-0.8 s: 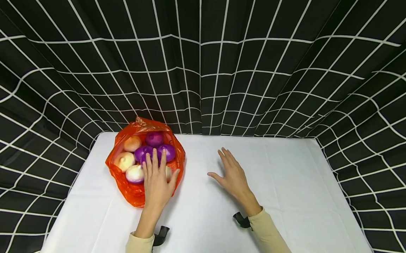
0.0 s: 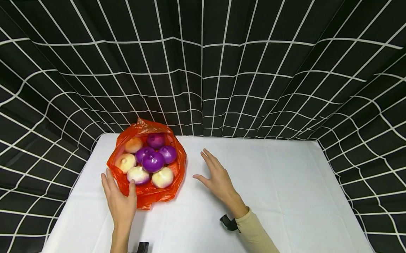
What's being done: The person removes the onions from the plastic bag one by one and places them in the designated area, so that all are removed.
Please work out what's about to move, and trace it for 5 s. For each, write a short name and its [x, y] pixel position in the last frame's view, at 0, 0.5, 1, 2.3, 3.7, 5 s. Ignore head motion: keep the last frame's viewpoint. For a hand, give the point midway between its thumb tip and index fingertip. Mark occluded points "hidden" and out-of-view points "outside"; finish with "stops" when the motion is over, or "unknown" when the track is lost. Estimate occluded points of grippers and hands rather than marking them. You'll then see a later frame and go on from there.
purple onion: [153, 162] [153, 162] [153, 162] [150, 161] [190, 144] [202, 144]
left hand: [123, 175] [122, 183] [125, 185] [126, 186] [127, 190] [128, 192]
right hand: [201, 165] [185, 164] [166, 163] [153, 160] [193, 143] [205, 143]

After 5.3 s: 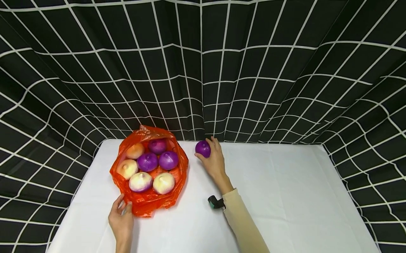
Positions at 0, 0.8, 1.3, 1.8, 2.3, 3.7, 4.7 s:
white onion with purple base: [164, 183] [164, 183] [164, 183] [164, 183] [163, 183] [175, 171] [214, 156]
right hand: [205, 146] [179, 164] [173, 175] [166, 181] [166, 182] [178, 173] [218, 156]

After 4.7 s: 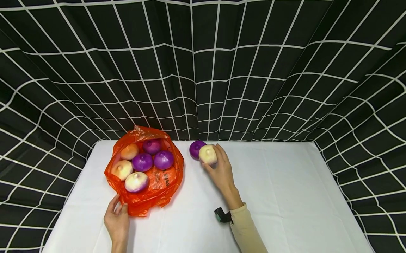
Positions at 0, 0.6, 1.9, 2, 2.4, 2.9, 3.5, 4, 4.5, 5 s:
white onion with purple base: [209, 155] [220, 150] stops
purple onion: [164, 160] [164, 160] [164, 160] [164, 160] [164, 160] [164, 160] [162, 159] [162, 159] [155, 159] [155, 158]
right hand: [212, 155] [224, 149] [224, 149] [223, 149] [203, 154] [171, 162] [163, 160] [164, 156] [158, 157] [158, 156]

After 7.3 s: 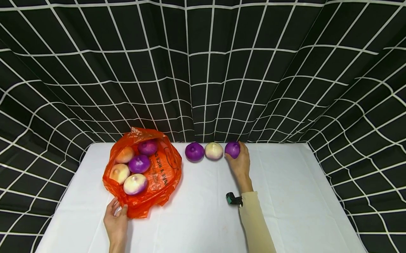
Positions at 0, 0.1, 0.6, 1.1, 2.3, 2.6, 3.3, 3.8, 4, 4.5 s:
white onion with purple base: [135, 184] [135, 184] [135, 184] [135, 184] [135, 184] [135, 184] [135, 185] [140, 184] [143, 181] [155, 172]
right hand: [237, 148] [237, 148] [239, 147] [221, 147] [151, 172] [143, 177] [138, 184] [143, 184] [147, 181] [158, 172]

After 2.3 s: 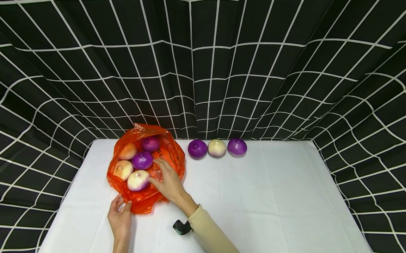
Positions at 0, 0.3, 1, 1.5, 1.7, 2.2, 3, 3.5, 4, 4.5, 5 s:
white onion with purple base: [139, 181] [139, 181] [138, 182] [142, 181] [146, 178] [158, 169] [180, 160] [202, 156] [221, 148] [248, 142] [258, 145]
right hand: [154, 169] [146, 174] [140, 181] [146, 181] [150, 178] [161, 170] [185, 163] [207, 158] [226, 149] [253, 143] [262, 145]

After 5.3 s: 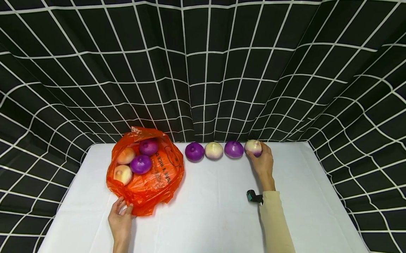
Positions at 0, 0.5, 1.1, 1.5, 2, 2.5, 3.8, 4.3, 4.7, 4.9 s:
purple onion: [141, 164] [141, 164] [141, 164] [141, 164] [141, 164] [141, 164] [140, 165] [144, 166] [150, 171] [159, 171]
right hand: [258, 147] [258, 144] [223, 144] [186, 158] [162, 164] [147, 163] [146, 166] [150, 166] [157, 171] [167, 172]

